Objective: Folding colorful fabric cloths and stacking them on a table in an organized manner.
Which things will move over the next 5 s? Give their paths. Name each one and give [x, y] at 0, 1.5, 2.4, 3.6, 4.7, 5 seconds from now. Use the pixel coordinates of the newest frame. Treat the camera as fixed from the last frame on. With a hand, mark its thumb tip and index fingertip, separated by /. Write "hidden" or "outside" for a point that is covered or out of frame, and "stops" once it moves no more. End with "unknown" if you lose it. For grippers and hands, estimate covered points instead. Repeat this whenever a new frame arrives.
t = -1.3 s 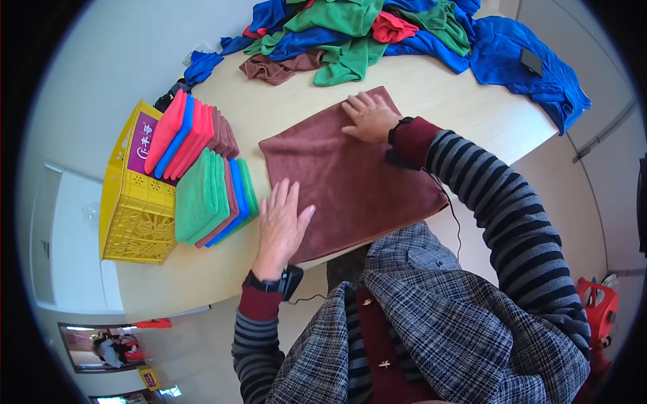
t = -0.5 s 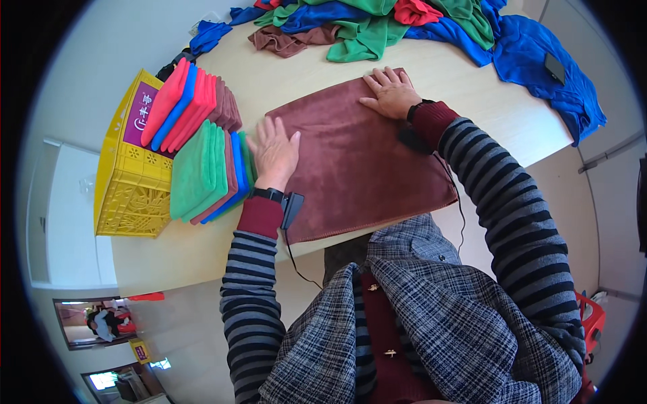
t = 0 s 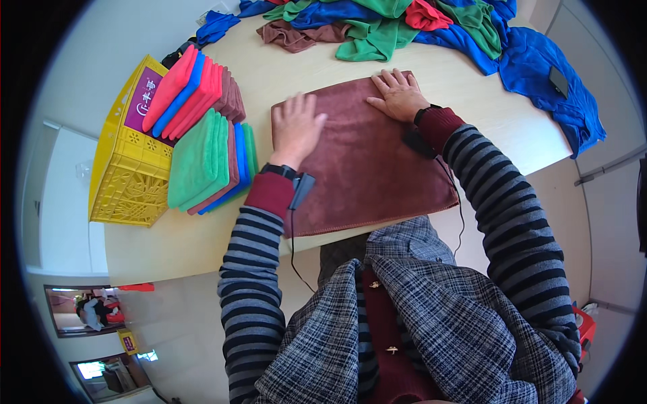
brown cloth: [361, 158] [352, 158] [353, 152] [366, 157] [361, 140] [364, 141]
left hand: [325, 117]/[311, 95] [302, 117]/[290, 99] [307, 170]/[297, 144] [317, 198]/[305, 171] [327, 147]/[308, 126] [345, 107]/[329, 89]
right hand: [368, 99]/[375, 75] [357, 95]/[362, 74] [404, 150]/[409, 118] [406, 178]/[416, 142] [426, 111]/[420, 85] [361, 102]/[350, 80]

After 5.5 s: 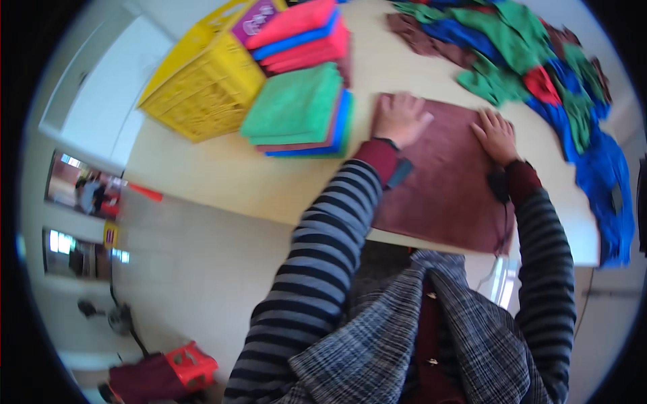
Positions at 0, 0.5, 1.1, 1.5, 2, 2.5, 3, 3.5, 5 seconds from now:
brown cloth: [445, 172] [442, 172] [446, 185] [440, 191] [448, 187] [439, 170] [440, 171] [440, 181] [452, 190]
left hand: [429, 118]/[419, 97] [402, 114]/[387, 92] [390, 208]/[389, 169] [364, 234]/[375, 211] [358, 174]/[358, 164] [370, 140]/[360, 124] [367, 172]/[358, 149] [373, 184]/[363, 162] [408, 185]/[401, 153]
right hand: [473, 127]/[481, 108] [501, 143]/[509, 125] [488, 217]/[501, 185] [491, 250]/[492, 222] [517, 206]/[513, 199] [507, 158]/[509, 151] [511, 190]/[519, 174] [521, 196]/[526, 181] [502, 201]/[517, 175]

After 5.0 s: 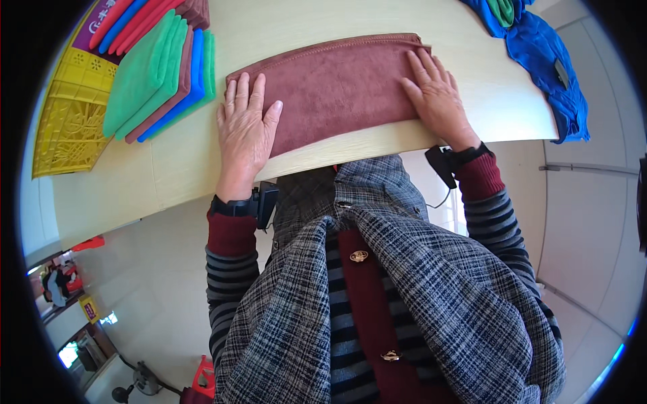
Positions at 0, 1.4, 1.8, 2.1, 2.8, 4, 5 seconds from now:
left hand: [278, 104]/[260, 74] [266, 120]/[248, 98] [264, 121]/[246, 98] [268, 110]/[251, 84] [261, 102]/[242, 80] [243, 108]/[243, 95] [235, 62]/[240, 46]
right hand: [402, 83]/[412, 51] [512, 248]/[490, 209] [464, 267]/[409, 210] [354, 102]/[306, 58] [373, 65]/[378, 38] [377, 73]/[384, 42] [313, 168]/[323, 108]

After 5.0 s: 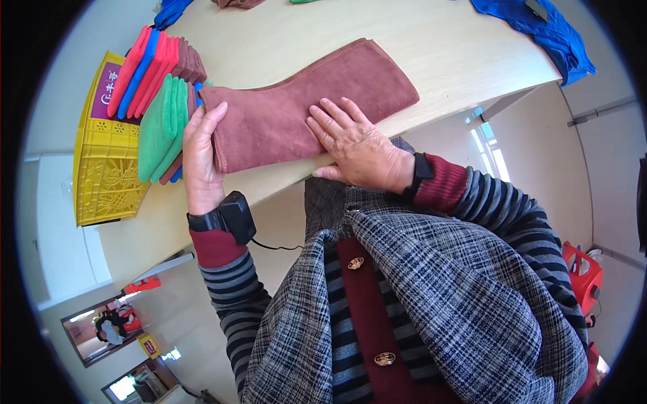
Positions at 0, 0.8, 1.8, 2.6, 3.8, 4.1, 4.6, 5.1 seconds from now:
brown cloth: [308, 109] [360, 84] [351, 85] [342, 99] [343, 103] [312, 95] [321, 85] [324, 101]
left hand: [220, 102]/[223, 89] [375, 47]/[365, 58] [346, 126]/[330, 86] [307, 96]/[295, 87] [366, 113]/[328, 79] [327, 100]/[293, 77] [307, 88]/[294, 65] [317, 103]/[297, 82]
right hand: [316, 174]/[312, 118] [345, 180]/[338, 143] [340, 95]/[343, 60] [346, 101]/[326, 75] [361, 89]/[345, 61] [319, 81]/[298, 58] [307, 89]/[304, 58] [320, 104]/[308, 74]

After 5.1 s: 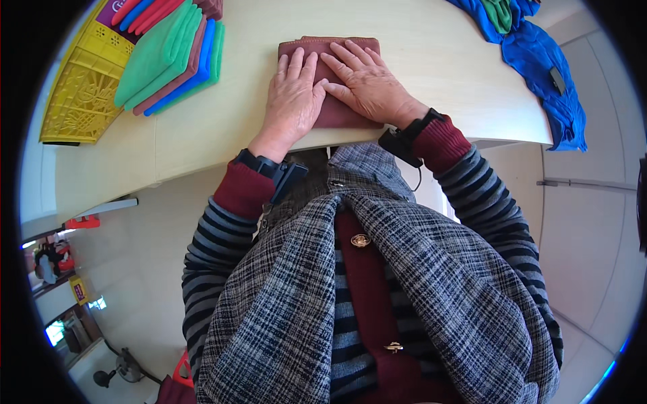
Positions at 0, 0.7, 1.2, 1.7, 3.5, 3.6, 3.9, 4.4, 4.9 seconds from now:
brown cloth: [330, 83] [331, 81] [328, 93] [327, 107] [324, 88] [325, 86] [330, 83] [328, 88] [332, 95]
left hand: [321, 82]/[311, 54] [319, 100]/[316, 71] [314, 134]/[310, 94] [315, 152]/[314, 113] [301, 85]/[281, 59] [307, 89]/[285, 61] [328, 112]/[308, 78] [294, 80]/[280, 49] [329, 118]/[307, 80]
right hand: [326, 84]/[325, 51] [339, 103]/[334, 71] [391, 117]/[390, 79] [414, 135]/[413, 99] [332, 70]/[341, 41] [323, 73]/[329, 42] [323, 71]/[326, 43] [354, 83]/[369, 58] [304, 94]/[303, 64]

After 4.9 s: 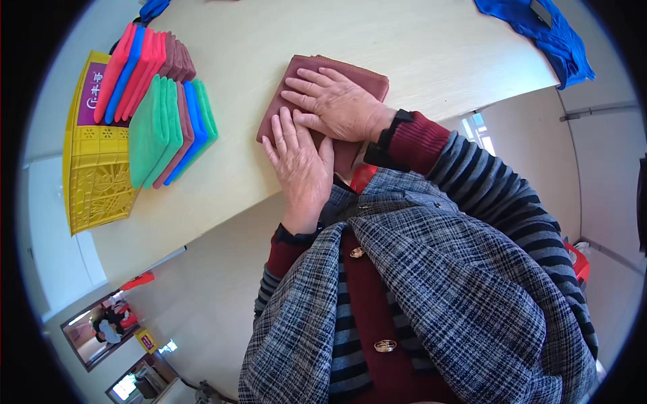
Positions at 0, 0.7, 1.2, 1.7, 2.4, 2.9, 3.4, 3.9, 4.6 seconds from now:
left hand: [328, 136]/[294, 109] [324, 144]/[291, 118] [341, 167]/[321, 133] [310, 159]/[299, 133] [302, 125]/[279, 104] [312, 144]/[295, 127] [331, 116]/[316, 87] [318, 103]/[296, 80] [313, 109]/[299, 82]
right hand: [297, 122]/[286, 93] [336, 68]/[335, 38] [296, 119]/[283, 92] [326, 107]/[320, 67] [338, 139]/[325, 105] [337, 111]/[328, 88] [334, 113]/[335, 77] [346, 106]/[347, 69] [327, 103]/[327, 69]

